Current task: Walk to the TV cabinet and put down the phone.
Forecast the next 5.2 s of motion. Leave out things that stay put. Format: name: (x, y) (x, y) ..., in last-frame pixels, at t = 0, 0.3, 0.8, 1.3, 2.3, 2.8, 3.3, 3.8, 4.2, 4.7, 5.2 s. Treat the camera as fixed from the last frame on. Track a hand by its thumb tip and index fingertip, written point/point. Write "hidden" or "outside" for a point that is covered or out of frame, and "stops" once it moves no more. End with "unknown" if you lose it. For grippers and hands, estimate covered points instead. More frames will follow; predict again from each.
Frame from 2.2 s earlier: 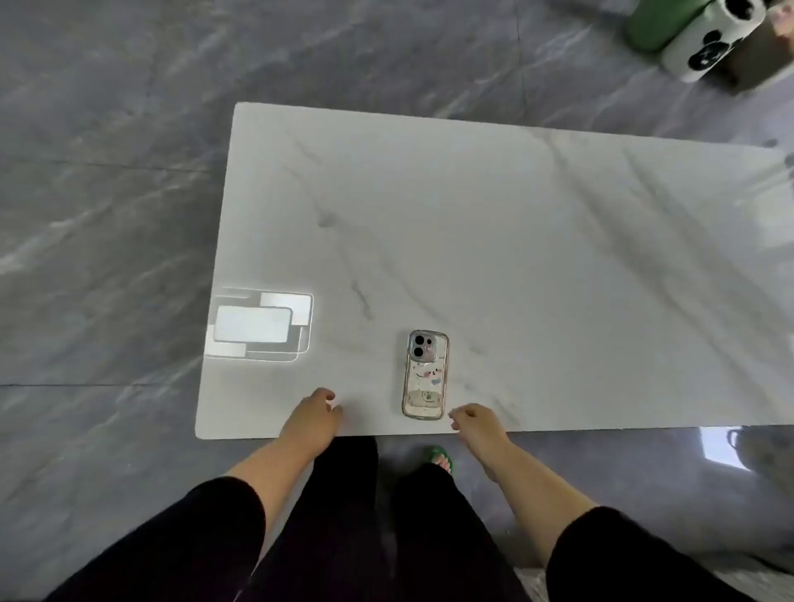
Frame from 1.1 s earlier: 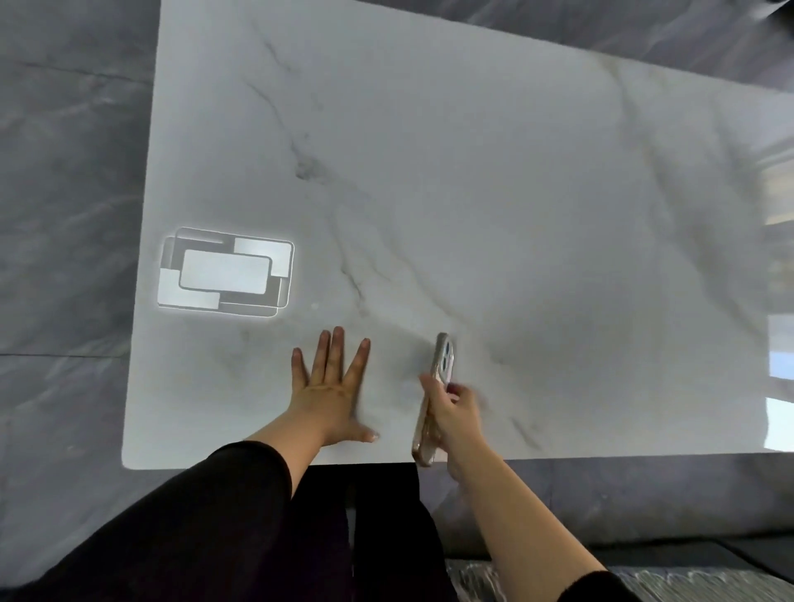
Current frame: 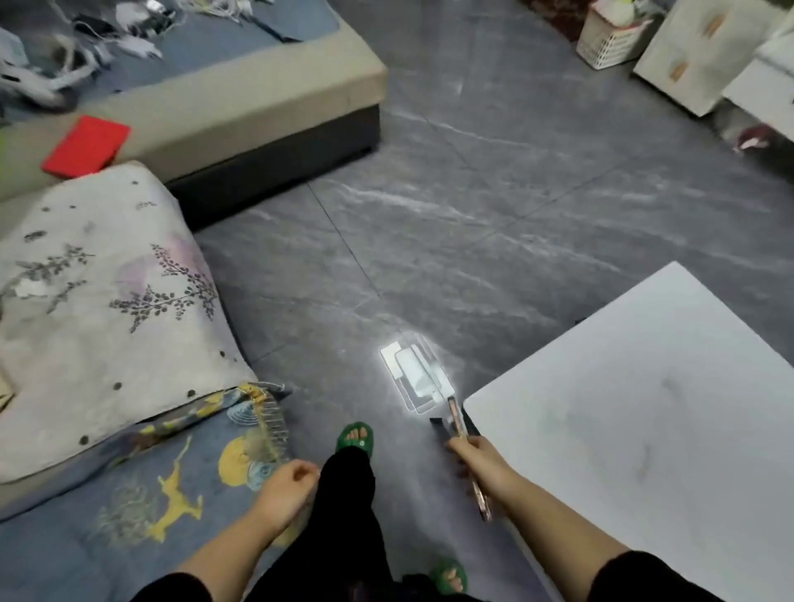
phone in a clear cartoon case: (469, 457) (424, 356) (520, 267) (596, 125) outside outside outside outside outside outside outside
left hand: (313, 477)/(319, 482) (274, 399)/(281, 408) (400, 211)/(400, 215) (479, 117)/(477, 120) (736, 91)/(734, 94) outside outside outside outside outside outside
right hand: (444, 444)/(454, 454) (414, 363)/(421, 370) (501, 292)/(502, 303) (569, 158)/(565, 176) outside/(787, 156) outside outside outside outside outside outside

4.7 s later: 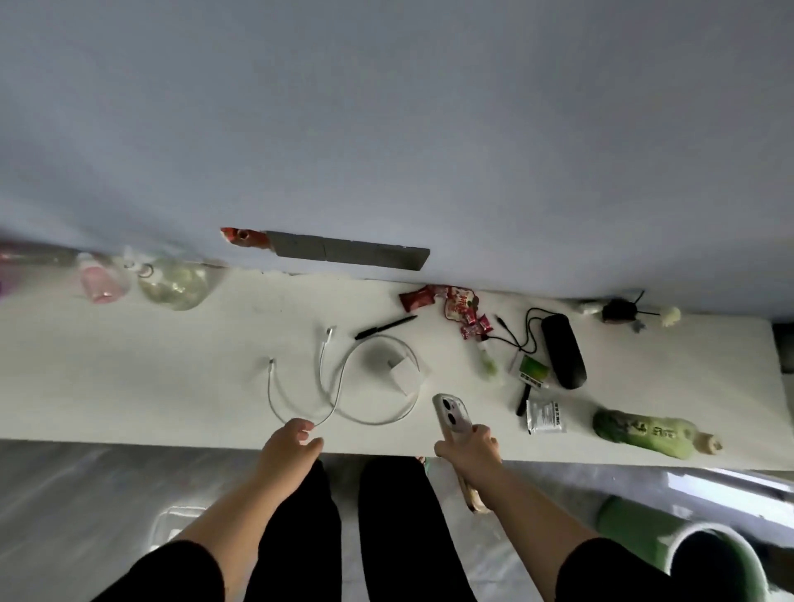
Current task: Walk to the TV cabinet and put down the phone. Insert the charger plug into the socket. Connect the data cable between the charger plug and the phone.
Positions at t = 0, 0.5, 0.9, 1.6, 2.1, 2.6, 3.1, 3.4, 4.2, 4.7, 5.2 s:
phone in a clear cartoon case: (462, 444) (457, 391) (455, 383) (438, 393) stops
white charger plug: (404, 375) (404, 375) (404, 375) (405, 368) (380, 311) (394, 281) (392, 276) stops
white data cable: (339, 395) (339, 395) (339, 395) (339, 395) (339, 395) (339, 395) (339, 395) (339, 395) (339, 395) (342, 408) (342, 410)
left hand: (319, 442)/(313, 431) (396, 408)/(350, 350) (405, 410)/(350, 354) (365, 387)/(318, 338) (373, 347)/(301, 330) (374, 345)/(302, 329) (375, 346)/(302, 329) (375, 346)/(304, 328) (375, 345)/(301, 326) (339, 378)/(286, 343) (341, 388)/(288, 348)
right hand: (438, 446)/(470, 436) (432, 390)/(477, 392) (429, 381)/(479, 381) (399, 381)/(420, 366) (372, 319)/(372, 328) (394, 283)/(386, 291) (393, 277)/(383, 285) (396, 275)/(384, 282) (401, 267)/(388, 279) (327, 354)/(328, 357) (338, 363)/(339, 358)

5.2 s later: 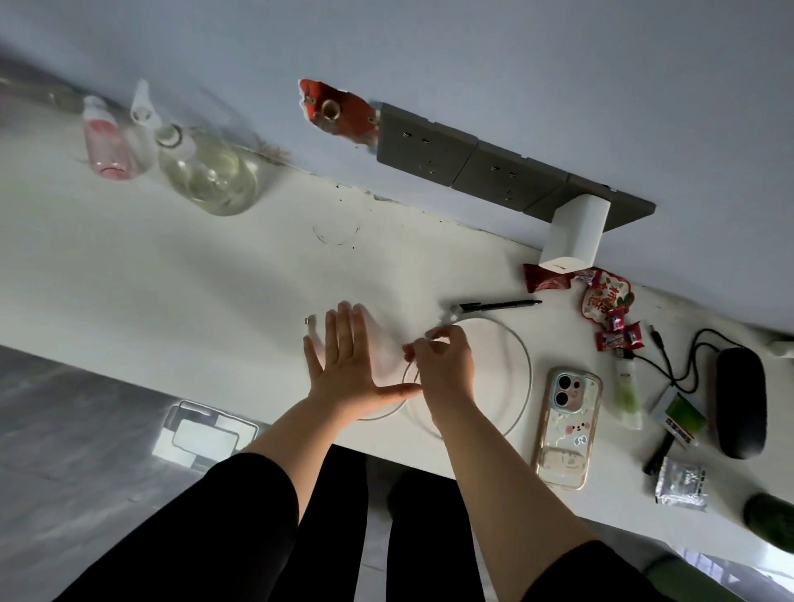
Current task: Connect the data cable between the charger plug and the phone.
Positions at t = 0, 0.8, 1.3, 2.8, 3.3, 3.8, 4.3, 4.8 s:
white data cable: (409, 410) (505, 458) (518, 433) (489, 404) (486, 396) (512, 388) (487, 388) (531, 376)
left hand: (421, 385)/(353, 305) (415, 370)/(353, 306) (474, 355)/(429, 277) (466, 357)/(428, 278) (466, 357)/(428, 279) (404, 350)/(390, 280) (368, 399)/(330, 296) (367, 375)/(357, 311)
right hand: (422, 345)/(423, 337) (585, 360)/(570, 366) (549, 314)/(546, 327) (548, 285)/(539, 289) (548, 283)/(542, 287) (432, 348)/(424, 350) (366, 338)/(371, 341) (470, 376)/(455, 385)

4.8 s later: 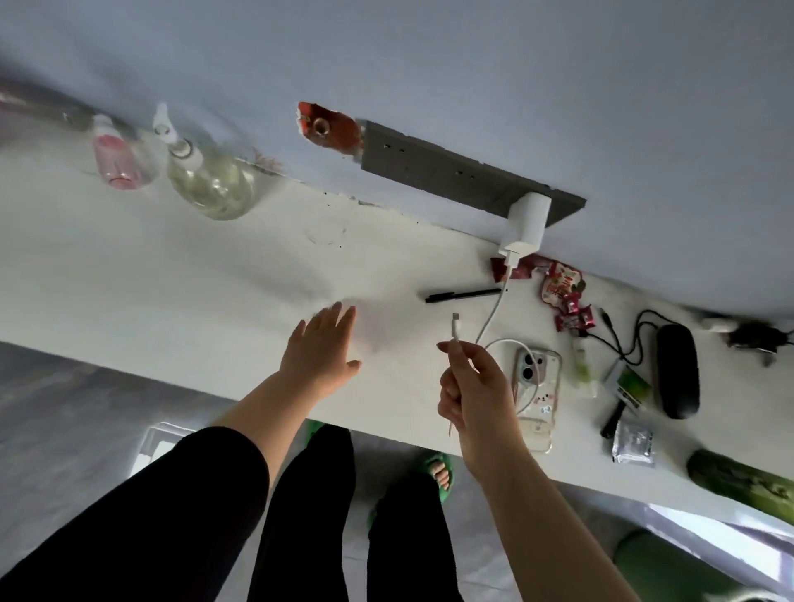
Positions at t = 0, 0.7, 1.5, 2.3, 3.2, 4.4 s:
phone in a clear cartoon case: (536, 400) (570, 419) (575, 393) outside outside outside
white data cable: (499, 343) (604, 439) (646, 427) outside outside outside
left hand: (359, 358)/(349, 302) (537, 397)/(577, 377) (539, 414)/(552, 358) outside outside outside
right hand: (449, 345)/(437, 352) (638, 507)/(619, 507) (672, 478)/(654, 478) outside outside outside

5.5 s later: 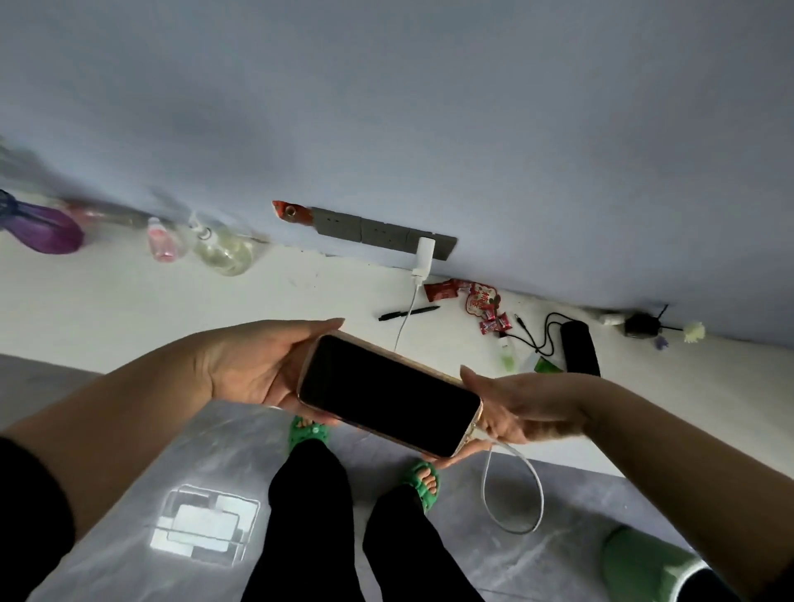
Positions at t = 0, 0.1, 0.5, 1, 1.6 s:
phone in a clear cartoon case: (390, 395) (357, 382) (285, 342) (293, 332) (296, 337)
white data cable: (488, 484) (447, 476) (382, 397) (372, 387) (374, 393)
right hand: (459, 374)/(433, 428) (417, 357)/(393, 411) (326, 324)/(320, 350) (328, 317)/(334, 339) (335, 324)/(339, 342)

